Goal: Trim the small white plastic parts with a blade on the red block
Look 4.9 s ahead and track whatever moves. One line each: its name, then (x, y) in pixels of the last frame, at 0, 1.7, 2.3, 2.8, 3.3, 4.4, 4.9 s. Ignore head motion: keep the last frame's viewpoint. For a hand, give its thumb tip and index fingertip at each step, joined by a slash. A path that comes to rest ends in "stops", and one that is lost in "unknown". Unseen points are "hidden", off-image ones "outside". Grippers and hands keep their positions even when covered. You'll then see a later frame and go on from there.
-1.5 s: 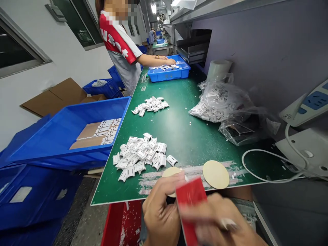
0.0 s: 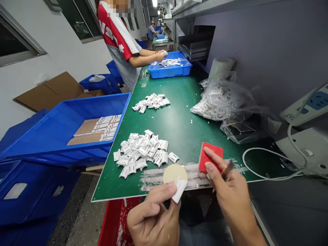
red square sanding block: (211, 159) (209, 164) (209, 157) (216, 182) hidden (199, 211) (200, 169)
metal trimming knife: (224, 174) (228, 187) (229, 172) (247, 200) hidden (241, 227) (231, 177)
small white plastic part: (179, 190) (185, 192) (184, 194) (178, 192) (181, 193) (185, 220) (185, 206)
left hand: (186, 192)/(157, 214) (187, 190)/(185, 193) (184, 197)/(179, 202) (174, 192)/(178, 189) (177, 197)/(182, 200) (180, 205)/(183, 209) (181, 211)/(184, 214)
right hand: (202, 183)/(194, 161) (202, 193)/(192, 174) (205, 180)/(198, 166) (221, 190)/(209, 181) unknown

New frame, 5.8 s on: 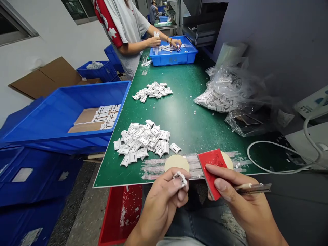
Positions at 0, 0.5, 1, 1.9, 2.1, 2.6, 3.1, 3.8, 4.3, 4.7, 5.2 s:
red square sanding block: (214, 173) (211, 178) (212, 175) (213, 169) (218, 165) (212, 179) (207, 177) (212, 174) (218, 180) (215, 181) (215, 179)
metal trimming knife: (249, 189) (249, 192) (250, 190) (251, 185) (241, 188) (201, 201) (195, 197) (201, 191) (196, 195) (193, 195) (194, 194)
small white plastic part: (180, 180) (182, 186) (186, 191) (191, 201) (177, 185) (183, 192) (182, 193) (184, 195) (177, 184) (178, 186) (179, 187)
left hand: (183, 176)/(189, 180) (185, 175)/(180, 184) unknown
right hand: (213, 177)/(206, 168) (214, 185)/(207, 175) unknown

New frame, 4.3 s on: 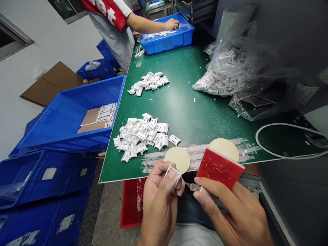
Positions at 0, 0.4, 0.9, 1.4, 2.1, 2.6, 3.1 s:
red square sanding block: (219, 171) (215, 172) (215, 170) (217, 167) (230, 164) (225, 174) (221, 172)
metal trimming knife: (196, 187) (192, 187) (193, 186) (194, 185) (205, 179) (202, 190) (200, 190)
small white plastic part: (173, 178) (175, 180) (176, 180) (177, 180) (176, 185) (183, 187) (183, 187)
left hand: (179, 167)/(173, 172) (182, 168)/(172, 175) (184, 168)/(174, 174) (179, 170)/(173, 175) (184, 174)/(182, 180) (190, 173)/(182, 180) (189, 174)/(179, 176)
right hand: (201, 192)/(196, 185) (199, 191)/(193, 184) (200, 188)/(194, 183) (200, 187)/(195, 181) (208, 181)/(205, 176) (207, 193)/(200, 187) (205, 192)/(199, 187)

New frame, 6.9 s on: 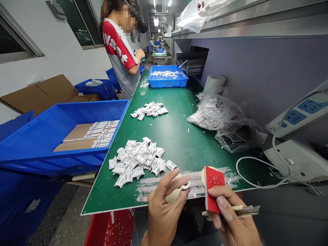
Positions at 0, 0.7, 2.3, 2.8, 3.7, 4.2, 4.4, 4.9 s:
red square sanding block: hidden (208, 198) (186, 203) (211, 186) (203, 218) (190, 177) (188, 177) (208, 172)
metal trimming knife: hidden (234, 218) (211, 199) (239, 198) (247, 229) (213, 184) (212, 183) (234, 185)
small white plastic part: (184, 184) (184, 186) (176, 211) (177, 207) (180, 200) (179, 198) (178, 199) (175, 203)
left hand: (188, 185)/(177, 172) (182, 185)/(168, 171) (179, 202)/(160, 202) unknown

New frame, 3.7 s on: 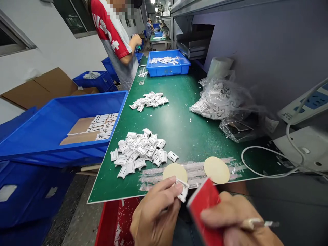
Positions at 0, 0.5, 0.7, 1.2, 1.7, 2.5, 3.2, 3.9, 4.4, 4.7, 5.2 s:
red square sanding block: (207, 210) (193, 168) (190, 168) (212, 163) (201, 152) (204, 176) (199, 173) (209, 181) (205, 180) (205, 177) (213, 169)
metal trimming knife: (255, 223) (217, 176) (216, 174) (242, 177) (223, 159) (233, 184) (209, 196) (189, 200) (186, 200) (188, 198) (197, 185)
small white plastic part: (182, 191) (182, 189) (180, 189) (177, 194) (185, 204) (174, 190) (171, 190) (170, 188) (171, 190) (171, 189) (178, 196)
left hand: (175, 192)/(172, 195) (174, 195)/(166, 210) (174, 194)/(165, 211) (175, 193)/(171, 195) (183, 199)/(186, 199) (167, 194)/(170, 196) (169, 191)/(168, 192) (169, 198)/(171, 205) (171, 200)/(171, 208) (171, 199)/(172, 208) (174, 197)/(172, 206)
right hand: (212, 209)/(195, 189) (192, 173)/(187, 159) (191, 165)/(186, 157) (213, 163)/(205, 155) (204, 185)/(188, 178) (214, 177)/(201, 168) (204, 197)/(187, 178) (195, 205)/(183, 184) (192, 204)/(181, 185) (192, 200)/(181, 183) (200, 191)/(190, 179)

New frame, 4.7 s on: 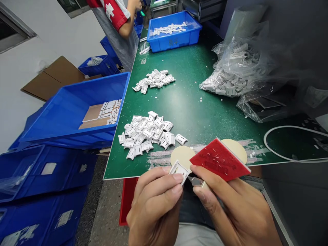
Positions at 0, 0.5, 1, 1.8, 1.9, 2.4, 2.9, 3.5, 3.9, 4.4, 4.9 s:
red square sanding block: (220, 161) (229, 152) (231, 158) (226, 156) (227, 149) (236, 150) (229, 156) (214, 166) (221, 160) (226, 157) (225, 160)
metal trimming knife: (198, 182) (209, 169) (210, 179) (205, 175) (209, 167) (246, 185) (234, 178) (215, 202) (215, 197) stops
small white plastic part: (179, 173) (188, 180) (186, 175) (183, 175) (187, 181) (178, 173) (184, 176) (191, 189) (192, 190) (195, 189) (196, 188)
left hand: (179, 182)/(180, 192) (183, 180)/(181, 191) (182, 180)/(182, 188) (183, 186)/(183, 197) (186, 187)/(188, 199) (182, 172)/(168, 159) (188, 174)/(177, 182) (197, 202)/(191, 201) (201, 205)/(192, 204) (203, 202)/(194, 204) (204, 200)/(198, 202)
right hand: (203, 185)/(191, 167) (212, 176)/(201, 162) (214, 183)/(204, 165) (206, 179)/(197, 164) (209, 172)/(201, 160) (215, 173)/(212, 172) (225, 180)/(213, 168) (206, 222)/(217, 205) (206, 204)/(217, 190) (203, 208)/(224, 195) (206, 205)/(219, 189)

